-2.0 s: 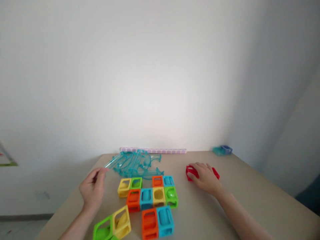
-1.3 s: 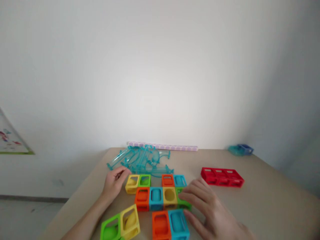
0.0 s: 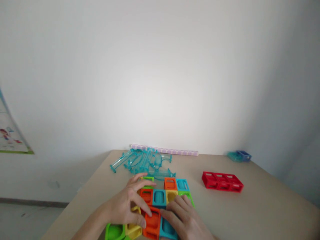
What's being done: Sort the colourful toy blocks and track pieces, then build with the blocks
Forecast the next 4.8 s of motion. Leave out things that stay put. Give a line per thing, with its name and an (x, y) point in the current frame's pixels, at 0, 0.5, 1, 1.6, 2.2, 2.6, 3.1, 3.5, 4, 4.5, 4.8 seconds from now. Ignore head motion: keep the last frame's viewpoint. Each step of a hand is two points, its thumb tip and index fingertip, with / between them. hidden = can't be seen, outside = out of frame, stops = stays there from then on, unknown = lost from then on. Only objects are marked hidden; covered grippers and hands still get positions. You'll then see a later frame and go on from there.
light blue block: (169, 227) (170, 224) (160, 194) (140, 190) (139, 190) (138, 195) (136, 190) (136, 195) (134, 196) (134, 197) (134, 191)
light blue block: (159, 198) (159, 198) (159, 198) (158, 198) (159, 194) (159, 188) (155, 185) (150, 186) (149, 188) (150, 188) (148, 184)
left hand: (145, 230)/(152, 214) (145, 228)/(150, 216) (145, 217)/(151, 183) (141, 198)/(140, 184) (141, 195)/(143, 183) (142, 193)/(146, 177) (138, 186)/(143, 169) (137, 186)/(147, 174) (139, 188)/(147, 178) (139, 188)/(148, 178) (137, 185)/(144, 174)
right hand: outside/(160, 214) outside/(160, 206) (158, 206)/(158, 178) (157, 207)/(160, 198) (154, 201)/(165, 194) (160, 177)/(160, 187) (159, 180)/(157, 187) (158, 181)/(156, 195) (155, 183)/(156, 195) (154, 182)/(152, 195) (168, 186)/(166, 170)

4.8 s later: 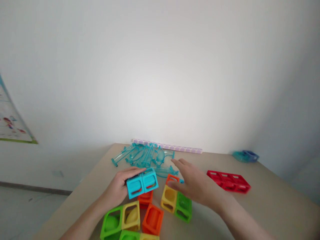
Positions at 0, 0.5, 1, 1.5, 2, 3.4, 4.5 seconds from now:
light blue block: (135, 186) (136, 186) (135, 185) (135, 185) (135, 185) (132, 180) (148, 175)
light blue block: (150, 180) (151, 181) (150, 180) (150, 181) (149, 181) (147, 178) (166, 177)
light blue block: (182, 182) (180, 184) (172, 184) (169, 181) (166, 175) (161, 178) (181, 180)
joined yellow and green blocks: (176, 203) (176, 203) (164, 200) stops
left hand: (138, 181)/(146, 170) (136, 182)/(143, 173) (137, 182)/(144, 173) (137, 183)/(144, 174) (136, 183)/(144, 174) (141, 186)/(142, 169) (131, 184)/(139, 159)
right hand: (171, 184)/(169, 166) (182, 195)/(179, 189) (172, 187)/(172, 187) (173, 187)/(176, 185) (166, 173)/(173, 175) (153, 190)/(161, 171) (170, 187)/(170, 167)

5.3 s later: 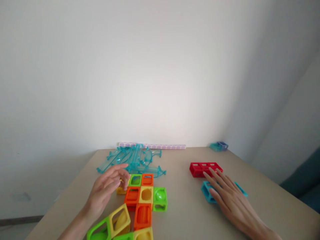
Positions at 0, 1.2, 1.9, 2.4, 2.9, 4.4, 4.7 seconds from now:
row of red blocks: (206, 169) (212, 174) stops
light blue block: (210, 192) (222, 199) (219, 198) stops
light blue block: (225, 191) hidden hidden (233, 195) stops
light blue block: (239, 191) (252, 196) (250, 195) (244, 193) stops
joined yellow and green blocks: (134, 235) (134, 235) (134, 235) (134, 235) (134, 237) (171, 182) (170, 184)
left hand: (118, 178)/(126, 166) (120, 180)/(129, 169) (121, 181)/(130, 171) (121, 179)/(126, 179) (129, 190)/(135, 181) (120, 215)/(132, 188) (121, 215)/(133, 188)
right hand: (211, 192)/(205, 175) (217, 189)/(211, 172) (215, 187)/(208, 172) (148, 231)/(144, 227) (135, 237)/(129, 229) (182, 187)/(168, 176) (177, 190)/(162, 175)

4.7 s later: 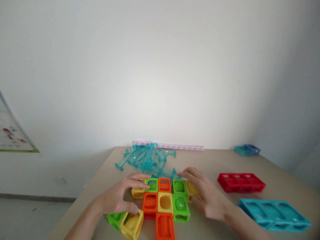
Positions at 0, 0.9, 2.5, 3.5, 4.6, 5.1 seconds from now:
orange block: (165, 185) (165, 185) (147, 184) (145, 180) (140, 182) (140, 183)
orange block: (150, 204) (150, 204) (150, 204) (144, 228) (154, 184) (157, 183)
joined yellow and green blocks: (186, 189) (170, 188) stops
joined yellow and green blocks: (145, 187) (146, 189) (143, 200) stops
left hand: (137, 214)/(148, 188) (138, 219)/(148, 187) (142, 194)/(143, 182) (141, 188)/(144, 179) (145, 190)/(147, 174) (142, 185)/(147, 175)
right hand: (195, 196)/(178, 178) (165, 189)/(159, 179) (162, 194)/(163, 199) (151, 215)/(152, 219) (162, 197)/(156, 180) (160, 177)/(155, 167)

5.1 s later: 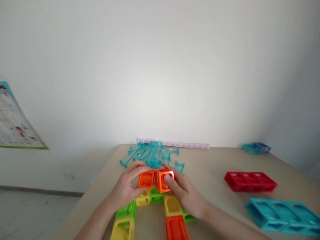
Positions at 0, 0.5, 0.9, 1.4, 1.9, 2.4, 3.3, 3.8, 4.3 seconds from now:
orange block: (146, 180) (144, 177) (146, 184) (145, 188) (145, 186) (145, 184) (142, 184) stops
orange block: (165, 181) (163, 184) (161, 187) (162, 187) (161, 185) (160, 184) (157, 184) stops
orange block: (177, 228) (177, 228) (177, 228) (177, 228) (177, 228) (170, 229) (173, 182) (170, 176) (172, 181)
left hand: (148, 182)/(153, 172) (144, 179)/(151, 172) (147, 187)/(151, 176) (153, 198)/(156, 176) (153, 197)/(154, 176) (154, 197)/(153, 174) (149, 194)/(151, 177) stops

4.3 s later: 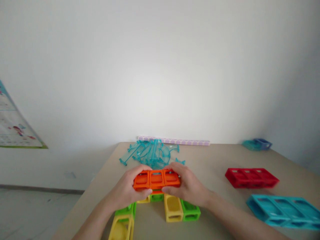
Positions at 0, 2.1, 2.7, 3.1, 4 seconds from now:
orange block: (142, 181) outside outside (282, 238) (282, 238)
orange block: (157, 181) hidden hidden hidden (298, 235)
orange block: (172, 179) outside outside outside hidden
joined yellow and green blocks: (150, 197) (150, 197) (150, 197) (150, 197) (149, 191)
right hand: (165, 190)/(165, 175) (295, 239)/(272, 200) (275, 225)/(257, 194) (251, 226)/(236, 188) (122, 237)/(125, 231)

